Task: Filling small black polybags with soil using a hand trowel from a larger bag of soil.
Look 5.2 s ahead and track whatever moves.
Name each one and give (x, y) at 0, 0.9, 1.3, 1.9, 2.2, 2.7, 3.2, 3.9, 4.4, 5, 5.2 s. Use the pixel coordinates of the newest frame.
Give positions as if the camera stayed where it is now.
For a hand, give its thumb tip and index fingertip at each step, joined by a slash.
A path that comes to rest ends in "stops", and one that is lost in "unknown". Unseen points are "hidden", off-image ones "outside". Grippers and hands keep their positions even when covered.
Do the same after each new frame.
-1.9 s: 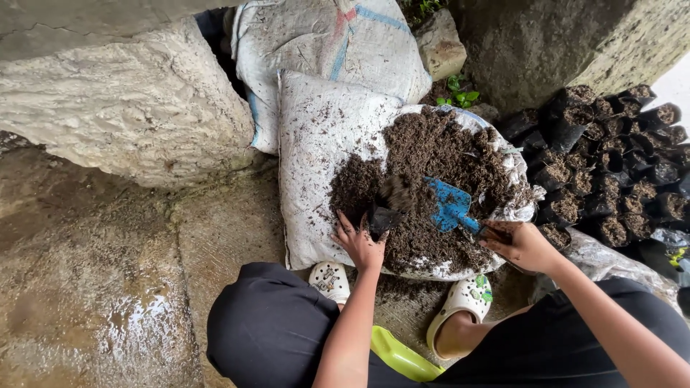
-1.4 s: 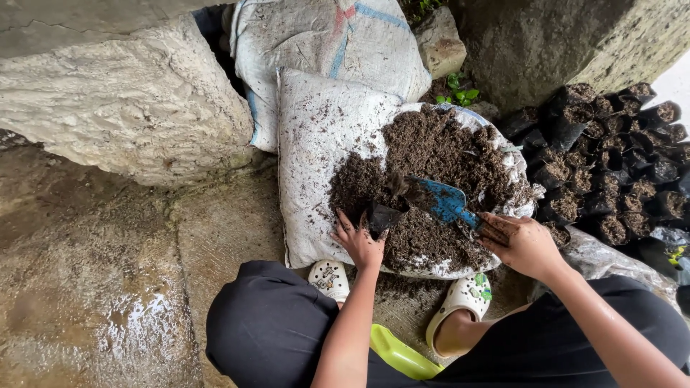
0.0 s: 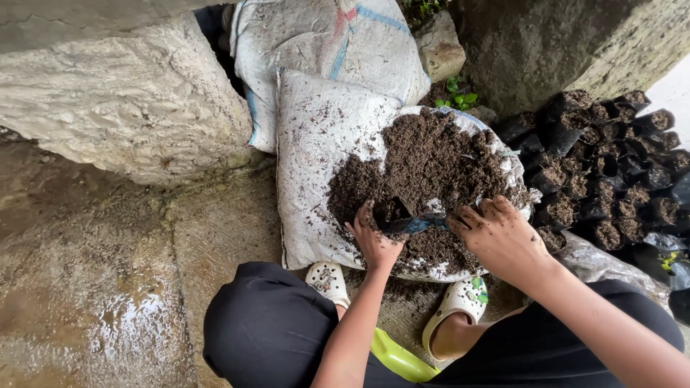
blue hand trowel: (426, 223) (477, 191) (488, 225) (449, 240) (450, 239) (446, 232) (465, 214) (438, 230) (454, 187) (365, 217) (364, 215)
small black polybag: (388, 213) (380, 219) (386, 219) (386, 220) (386, 221) (386, 219) (387, 215) (384, 215) (381, 218) (316, 213) (320, 213)
left hand: (407, 236)/(368, 203) (393, 228)/(361, 215) (400, 218)/(374, 216) (400, 225)/(375, 216) (398, 232)/(374, 212) (398, 232)/(372, 212) (395, 229)/(377, 207) (398, 227)/(373, 210) (393, 229)/(354, 202) (318, 211)/(309, 212) (326, 215)/(312, 216)
right hand: (479, 229)/(461, 228) (519, 224)/(546, 230) (494, 252)/(506, 247) (471, 255)/(484, 262) (455, 270)/(471, 263) (462, 253)/(470, 252) (490, 245)/(498, 223) (487, 247)/(478, 231) (471, 217)/(480, 206) (366, 255)/(374, 241) (379, 251)/(384, 227)

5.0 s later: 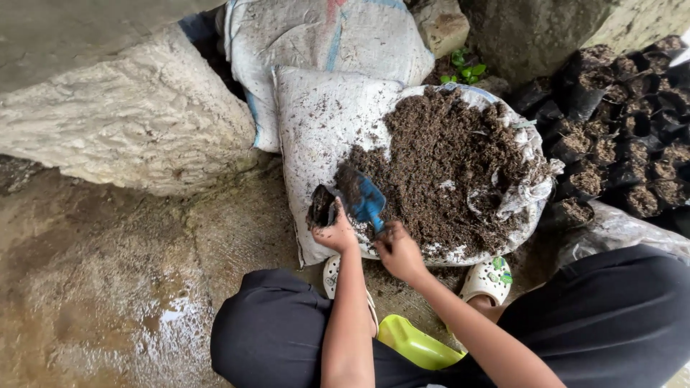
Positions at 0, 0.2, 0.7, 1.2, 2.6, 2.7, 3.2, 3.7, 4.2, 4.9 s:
blue hand trowel: (371, 207) (371, 205) (464, 202) (400, 249) (474, 191) (462, 201) (439, 211) (452, 213) (457, 205) (434, 199)
small black polybag: (322, 207) (327, 206) (325, 201) (318, 197) (369, 208) (372, 206) (369, 207) (369, 208) (377, 206) (375, 203)
left hand: (324, 205)/(316, 207) (333, 208)/(320, 210) (344, 201)/(324, 207) (333, 199)/(319, 206) (382, 216)/(358, 210) (385, 216)/(355, 210) (373, 220)/(358, 211) (378, 220)/(355, 211) (384, 220)/(361, 208) (387, 214)/(362, 202)
right hand: (375, 245)/(383, 229) (389, 239)/(392, 215) (464, 238)/(475, 222) (423, 283)/(427, 258) (478, 228)/(485, 211) (470, 238)/(475, 222) (469, 247)/(474, 224) (467, 242)/(472, 235) (477, 235)/(479, 225) (468, 234)/(474, 214)

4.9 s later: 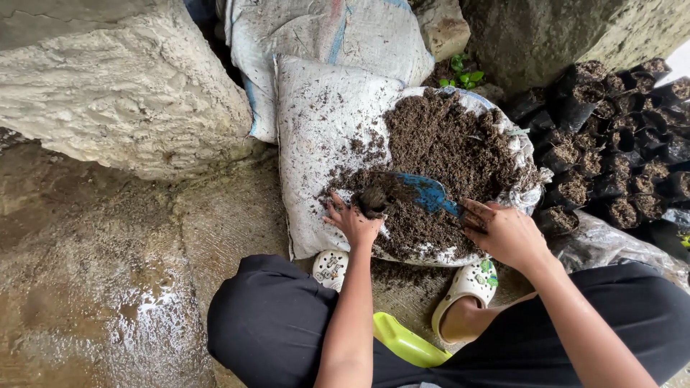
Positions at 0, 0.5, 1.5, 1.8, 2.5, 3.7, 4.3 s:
blue hand trowel: (434, 198) (472, 198) (448, 198) (447, 191) (423, 208) (468, 211) (445, 206)
right hand: (466, 235)/(472, 216) (487, 235)/(500, 229) (469, 229)/(471, 222) (468, 235)/(475, 214) (489, 224)/(461, 214) (477, 240)/(489, 239) (471, 231)/(471, 230)

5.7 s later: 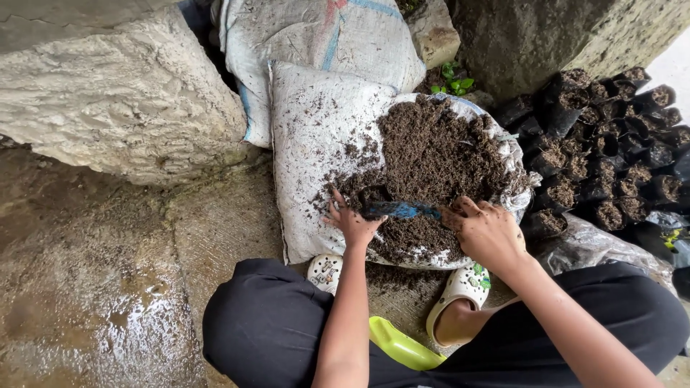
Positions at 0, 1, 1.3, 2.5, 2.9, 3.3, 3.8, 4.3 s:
blue hand trowel: (412, 210) (430, 215) (430, 212) (410, 214) (410, 208) (394, 182) (445, 214) (400, 204)
small black polybag: (372, 202) (373, 201) (372, 202) (370, 202) (369, 202) (346, 206) (349, 206) (358, 214)
left hand: (389, 209)/(336, 187) (385, 216)/(339, 186) (382, 215)/(340, 187) (387, 210)/(334, 193) (382, 207)/(337, 194) (381, 207)/(336, 198) (376, 202)/(332, 198) (372, 205)/(329, 205)
right hand: (463, 230)/(459, 223) (445, 244)/(451, 243) (448, 238)/(452, 234) (464, 245)/(460, 236) (455, 244)/(457, 231) (431, 221)/(411, 195) (486, 252)/(466, 229) (444, 238)/(419, 210)

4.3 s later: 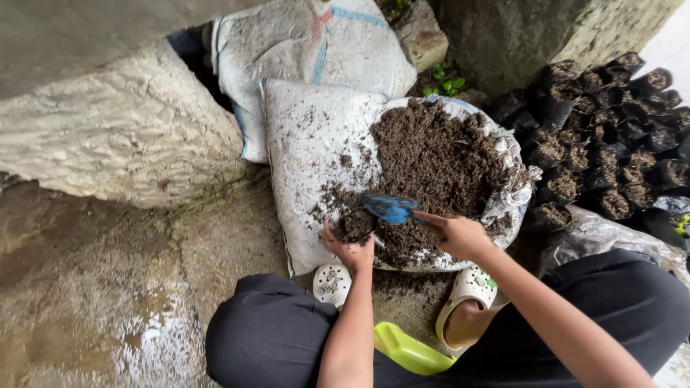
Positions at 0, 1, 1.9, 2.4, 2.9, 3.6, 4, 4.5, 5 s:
blue hand trowel: (397, 210) (443, 231) (416, 204) (398, 221) (398, 216) (398, 215) (405, 215) (454, 192) (436, 217)
left hand: (368, 214)/(326, 217) (376, 220)/(324, 212) (378, 216)/(330, 206) (376, 216)/(332, 205) (377, 216)/(333, 209) (377, 216)/(334, 205) (377, 217)/(333, 206) (379, 219)/(332, 204) (381, 217)/(334, 200)
right hand: (443, 241)/(416, 215) (461, 252)/(465, 255) (450, 246)/(451, 234) (440, 252)/(442, 233) (445, 248)/(445, 225) (446, 252)/(455, 239) (452, 248)/(458, 235) (474, 223)/(482, 209) (449, 241)/(455, 237)

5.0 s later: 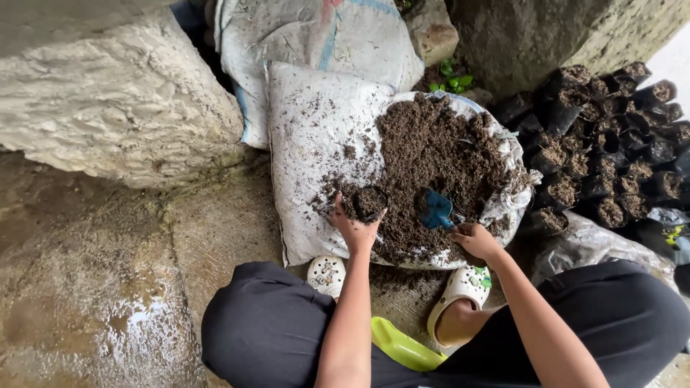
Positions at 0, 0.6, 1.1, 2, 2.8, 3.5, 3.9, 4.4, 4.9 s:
blue hand trowel: (438, 212) (438, 199) (415, 215) (407, 215) (397, 213) (404, 211) (409, 212) (457, 211) (442, 224)
right hand: (450, 237)/(455, 233) (470, 235)/(467, 225) (456, 253)/(455, 233) (464, 250)/(463, 243) (443, 239)/(453, 235) (469, 243)/(474, 242) (460, 237)/(467, 234) (472, 238)/(479, 234) (458, 245)/(460, 243)

